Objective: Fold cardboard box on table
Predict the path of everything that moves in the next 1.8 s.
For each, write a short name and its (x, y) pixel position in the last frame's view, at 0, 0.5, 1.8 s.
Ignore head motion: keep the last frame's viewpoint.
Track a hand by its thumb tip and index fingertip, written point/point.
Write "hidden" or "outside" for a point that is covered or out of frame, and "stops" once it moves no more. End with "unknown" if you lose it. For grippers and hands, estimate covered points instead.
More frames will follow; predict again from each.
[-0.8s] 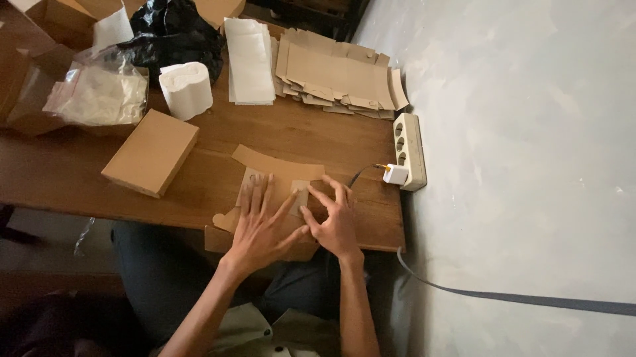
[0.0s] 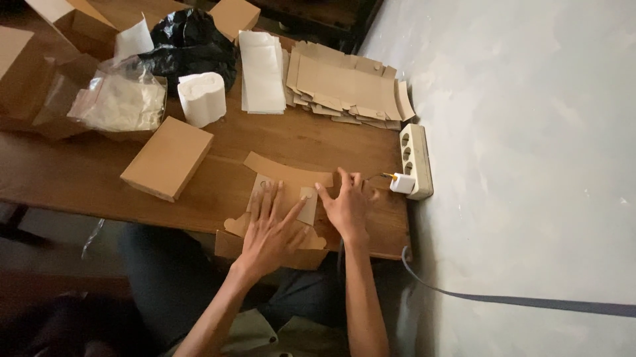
right hand: (315, 184)/(339, 169) (311, 213)/(331, 193) (311, 213)/(332, 191)

